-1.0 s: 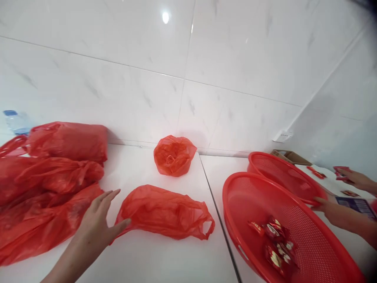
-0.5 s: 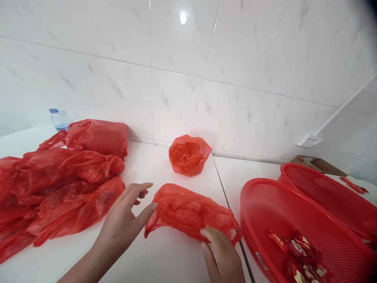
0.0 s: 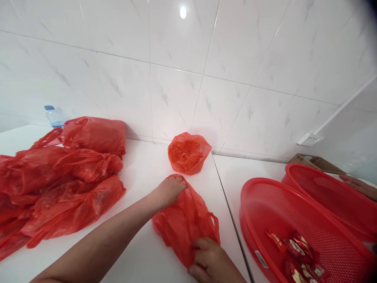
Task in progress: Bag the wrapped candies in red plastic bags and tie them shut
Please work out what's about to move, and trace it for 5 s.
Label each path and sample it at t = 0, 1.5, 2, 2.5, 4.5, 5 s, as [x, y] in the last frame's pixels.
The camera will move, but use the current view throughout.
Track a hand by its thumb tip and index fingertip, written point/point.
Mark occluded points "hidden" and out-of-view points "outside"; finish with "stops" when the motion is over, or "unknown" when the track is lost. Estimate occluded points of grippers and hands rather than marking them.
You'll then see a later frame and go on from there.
red plastic bag: [186, 222] [194, 197] [192, 198] [183, 199] [190, 200] [183, 200]
handful of wrapped candies: [298, 247] hidden hidden [205, 196] [184, 208] [184, 208]
handful of wrapped candies: [303, 272] [303, 272] [303, 272] hidden [248, 187] [192, 200]
left hand: [177, 200]/[188, 194] [168, 206]/[171, 201] [166, 207]/[172, 201] stops

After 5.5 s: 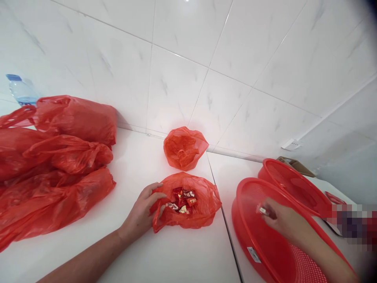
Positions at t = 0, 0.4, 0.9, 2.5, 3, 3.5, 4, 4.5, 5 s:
red plastic bag: [187, 202] [185, 203] [184, 201] [192, 181] [184, 187] [182, 196] [180, 199] [183, 201] [182, 203]
left hand: [163, 205]/[168, 199] [162, 206]/[166, 199] [153, 187]/[153, 179] [179, 166]/[182, 163] [177, 157]/[180, 158] [197, 173]/[194, 175] [182, 162]/[185, 167] [190, 171]/[193, 175] [182, 190]/[196, 186]
right hand: [262, 212]/[269, 214] [212, 193]/[214, 175] [223, 205]/[216, 198] [223, 165]/[219, 163] [222, 161]/[195, 165] [191, 165]/[185, 168] [190, 176]/[178, 167] [186, 174]/[184, 172] [194, 172]/[190, 168]

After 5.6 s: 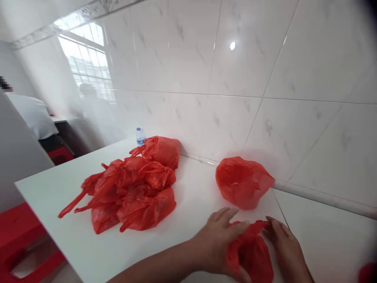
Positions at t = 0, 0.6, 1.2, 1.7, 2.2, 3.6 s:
red plastic bag: [250, 253] [161, 195] [147, 194] stops
red plastic bag: hidden hidden hidden [257, 192] [259, 254] [264, 259]
bundle of red plastic bags: [243, 182] [243, 182] [246, 177] [236, 176] [241, 176] [241, 182]
left hand: [247, 280]/[249, 222] [150, 191]/[157, 179] [192, 216]/[203, 209] [246, 209]/[241, 193] [239, 189]/[236, 179] [244, 269]/[257, 270]
right hand: [270, 220]/[266, 217] [258, 221]/[256, 220] [232, 201]/[233, 190] [291, 213]/[278, 205] [292, 247]/[288, 240] [288, 242]/[286, 237]

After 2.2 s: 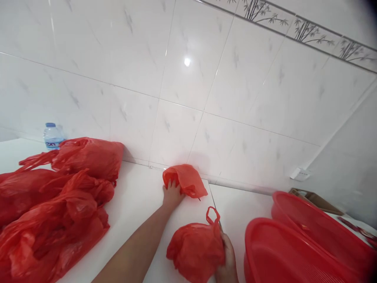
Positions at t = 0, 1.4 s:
left hand: [185, 193]/[183, 183] [181, 274]/[192, 268]

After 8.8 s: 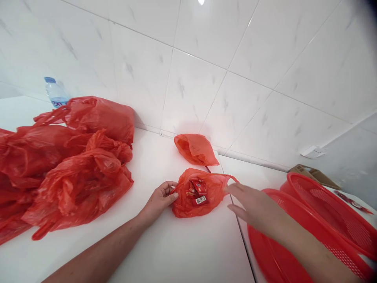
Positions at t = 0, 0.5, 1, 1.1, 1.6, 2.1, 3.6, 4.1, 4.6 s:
red plastic bag: [199, 193] [200, 193] [205, 187] [207, 182] [217, 180] [206, 181] [198, 197] [202, 202] [199, 202]
left hand: [179, 193]/[179, 187] [180, 193]/[180, 187] [180, 171]/[176, 166] [189, 150]/[185, 143] [208, 128]/[212, 113] [184, 164]/[174, 148] [197, 177]/[198, 180] [204, 188]/[199, 169] [196, 176]/[197, 175]
right hand: [233, 204]/[223, 194] [242, 205]/[236, 195] [234, 167]/[240, 174] [257, 150]/[258, 157] [275, 142]/[278, 152] [238, 184]/[251, 173] [203, 180]/[198, 171] [204, 177]/[202, 179] [198, 185]/[199, 178]

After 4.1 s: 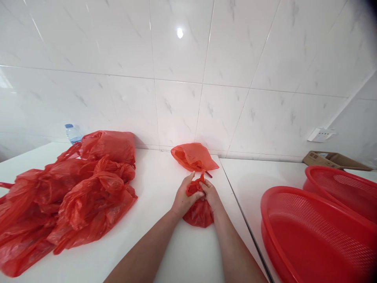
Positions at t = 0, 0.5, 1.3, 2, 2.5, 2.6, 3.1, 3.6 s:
red plastic bag: [199, 206] [196, 206] [201, 192] [192, 190] [92, 167] [100, 176] [103, 174] [103, 174]
left hand: [200, 191]/[195, 174] [192, 182]/[194, 181] [175, 178]/[177, 178] [186, 187]/[189, 181] [112, 169]/[94, 153] [119, 179]/[107, 167] [155, 184]/[153, 172] [161, 188]/[157, 173]
right hand: [200, 181]/[200, 184] [195, 190]/[196, 183] [217, 182]/[214, 180] [201, 182]/[201, 179] [199, 185]/[197, 182] [199, 185]/[196, 183] [203, 181]/[202, 177] [203, 175]/[201, 171]

